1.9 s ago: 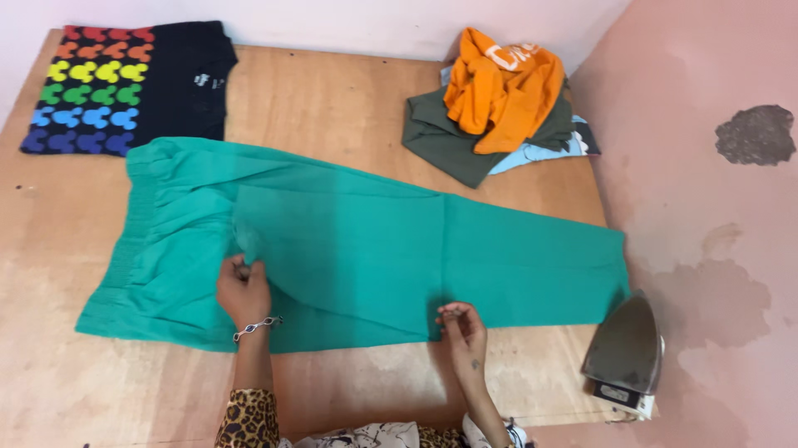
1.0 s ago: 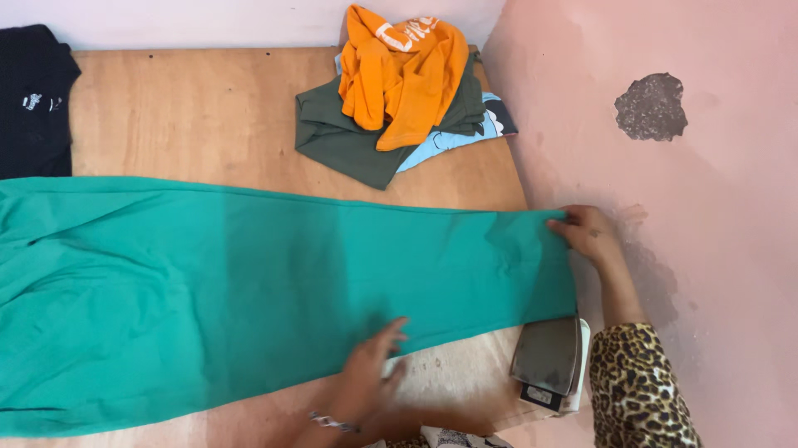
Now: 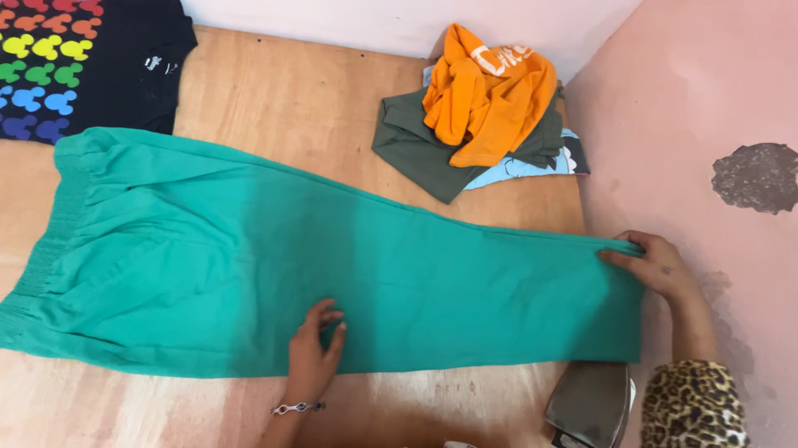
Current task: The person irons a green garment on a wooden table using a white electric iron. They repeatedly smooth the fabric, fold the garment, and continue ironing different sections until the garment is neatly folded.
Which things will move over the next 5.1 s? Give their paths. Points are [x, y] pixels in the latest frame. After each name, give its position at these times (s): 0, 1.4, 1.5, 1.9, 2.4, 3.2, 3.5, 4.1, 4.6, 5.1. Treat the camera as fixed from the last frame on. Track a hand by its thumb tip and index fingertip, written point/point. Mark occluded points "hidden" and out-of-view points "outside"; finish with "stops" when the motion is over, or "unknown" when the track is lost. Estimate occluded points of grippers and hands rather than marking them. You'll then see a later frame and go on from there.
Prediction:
green trousers: [312, 274] [363, 277] [368, 283] [252, 278] [256, 269] [381, 285] [381, 297] [368, 295] stops
white electric iron: [591, 401] [591, 401] [591, 401] [591, 401] [591, 401] [591, 401] [591, 401] [591, 401] [573, 408] [540, 378]
left hand: [343, 324]/[333, 301] [388, 353]/[388, 336] [382, 352]/[382, 337] [264, 357]/[263, 344] [123, 331]/[108, 323] [287, 308]/[260, 298] [308, 284]/[280, 281] [276, 289]/[261, 265] [263, 297]/[251, 272] [392, 318]/[406, 293]
right hand: [604, 268]/[613, 255] [676, 280]/[671, 282] [660, 280]/[655, 277] [272, 199]/[294, 179] [396, 270]/[421, 262] [516, 302]/[538, 299] [520, 326]/[539, 318] unknown

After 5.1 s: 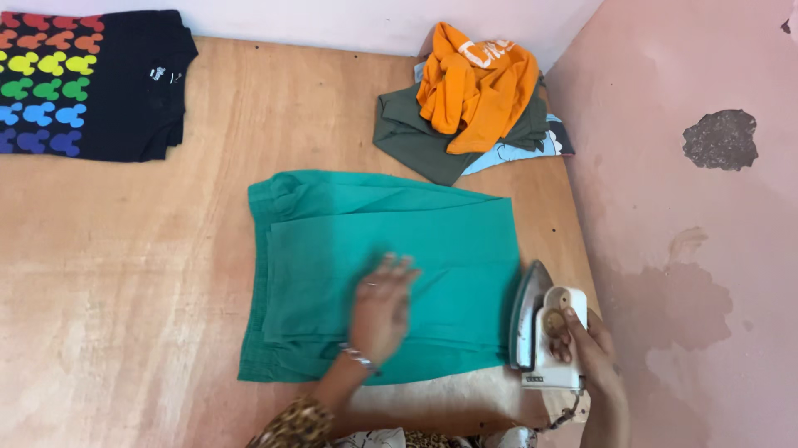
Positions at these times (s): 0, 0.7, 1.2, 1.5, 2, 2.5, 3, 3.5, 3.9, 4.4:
white electric iron: [546, 330] [528, 213] [512, 308] [501, 258] [455, 281] [424, 267] [413, 234] [378, 284] [379, 236] [346, 291]
left hand: [401, 295]/[414, 270] [444, 316]/[443, 281] [443, 317]/[441, 280] [434, 314]/[434, 281] [348, 264]/[330, 229] [346, 262]/[328, 228] [346, 261]/[328, 228] [342, 260]/[325, 228] [342, 263]/[324, 230] [336, 263]/[324, 233]
right hand: [567, 309]/[558, 316] [525, 194]/[531, 208] [505, 278]/[505, 289] [507, 216]/[505, 232] [477, 247]/[474, 259] [455, 240]/[452, 248] [438, 200]/[439, 219] [417, 256]/[414, 266] [404, 195]/[409, 220] [380, 254]/[383, 273]

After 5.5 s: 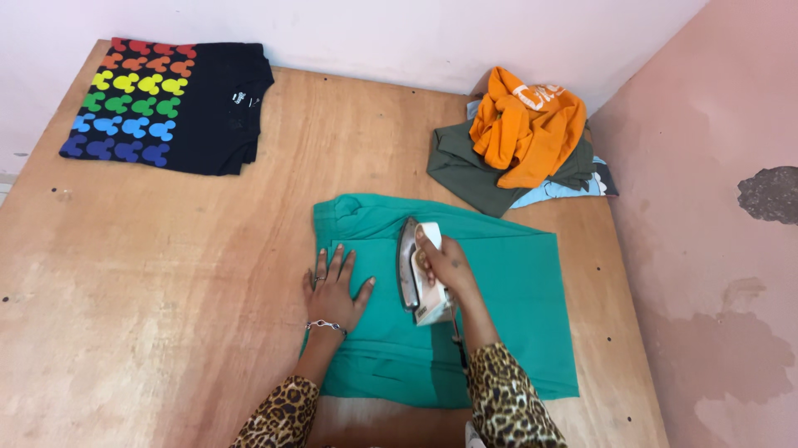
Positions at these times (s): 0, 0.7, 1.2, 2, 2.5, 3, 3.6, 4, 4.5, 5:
white electric iron: [423, 271] [411, 295] [409, 304] [390, 291] [374, 276] [381, 316] [372, 282] [366, 305] [366, 310] [362, 272]
left hand: [372, 282]/[351, 251] [371, 284]/[350, 254] [362, 282]/[349, 256] [347, 278]/[343, 253] [342, 277]/[339, 258] [339, 278]/[337, 260] [334, 271]/[333, 255] [330, 279]/[328, 262] [326, 274]/[326, 259] [326, 274]/[328, 260]
right hand: [419, 234]/[421, 256] [405, 263]/[408, 282] [401, 271]/[408, 294] [380, 258]/[385, 277] [363, 239]/[371, 263] [369, 284]/[375, 303] [361, 246]/[370, 272] [356, 267]/[362, 284] [356, 276]/[361, 292] [352, 234]/[359, 260]

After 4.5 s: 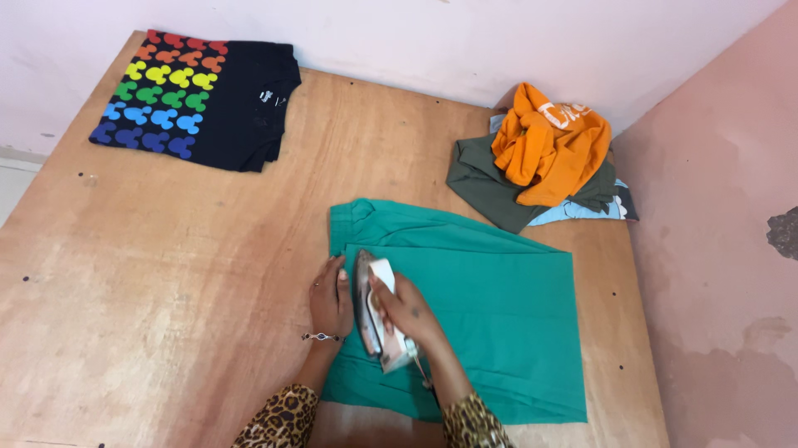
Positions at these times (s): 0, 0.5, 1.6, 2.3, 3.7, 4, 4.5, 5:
white electric iron: [380, 311] [378, 273] [575, 346] [498, 372] [407, 352] [373, 350] [404, 356] [527, 382]
left hand: [342, 272]/[342, 258] [342, 272]/[344, 258] [367, 281]/[358, 252] [360, 306]/[343, 275] [328, 358]/[334, 350] [321, 367]/[322, 357] [362, 324]/[346, 300] [378, 330]/[363, 302]
right hand: [373, 276]/[376, 293] [371, 234]/[375, 261] [595, 316]/[587, 331] [497, 377]/[492, 371] [400, 355]/[405, 353] [362, 351]/[367, 341] [390, 365]/[389, 353] [526, 381]/[521, 375]

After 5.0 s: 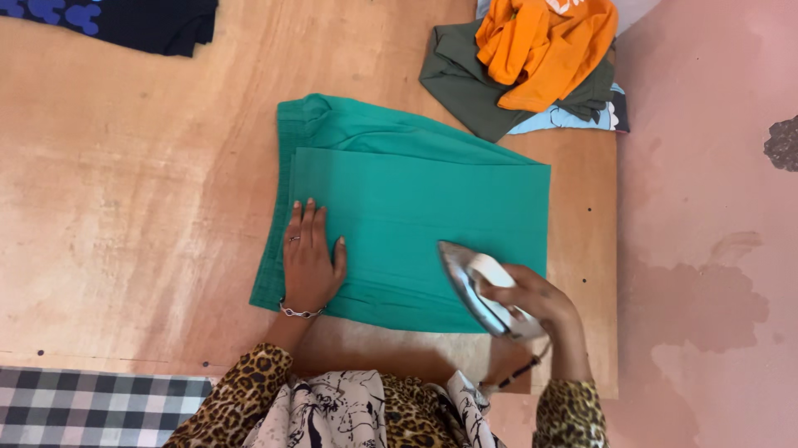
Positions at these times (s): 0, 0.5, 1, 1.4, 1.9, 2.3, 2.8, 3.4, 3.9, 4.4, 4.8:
white electric iron: [486, 292] [532, 309] [485, 264] [362, 233] [328, 187] [318, 222] [345, 215] [501, 215] [509, 202] [439, 157] [449, 165]
left hand: [337, 237]/[321, 208] [340, 239]/[324, 209] [341, 248]/[308, 208] [323, 258]/[292, 222] [304, 272]/[293, 239] [296, 269]/[279, 233] [330, 240]/[312, 201] [366, 223]/[343, 187] stops
right hand: [485, 292]/[482, 286] [553, 287]/[543, 301] [510, 234]/[496, 246] [365, 206]/[358, 212] [332, 144]/[331, 169] [319, 189]/[316, 203] [335, 175]/[339, 195] [510, 175]/[506, 195] [502, 180]/[508, 195] [422, 140]/[444, 154] [435, 131]/[448, 152]

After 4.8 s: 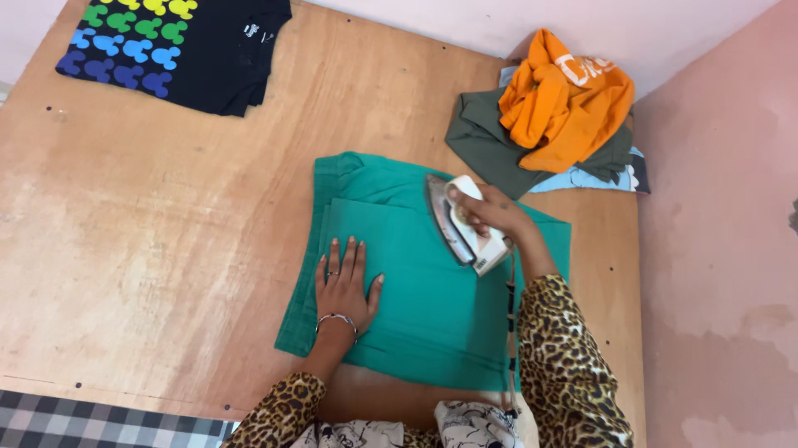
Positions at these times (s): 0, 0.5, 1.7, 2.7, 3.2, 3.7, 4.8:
green trousers: [424, 276] [424, 276] [424, 276] [424, 276] [424, 276] [424, 276] [691, 394]
white electric iron: [465, 224] [556, 298] [413, 363] [560, 367] [570, 261] [592, 369] outside
left hand: [379, 276]/[359, 243] [381, 276]/[360, 243] [362, 279]/[355, 245] [489, 329]/[487, 290] [485, 334]/[485, 294] [504, 333]/[494, 299] [752, 311]/[757, 307]
right hand: [452, 192]/[464, 210] [563, 268]/[566, 289] [402, 388]/[400, 358] [574, 333]/[559, 349] [590, 220]/[576, 245] [615, 341]/[595, 356] outside

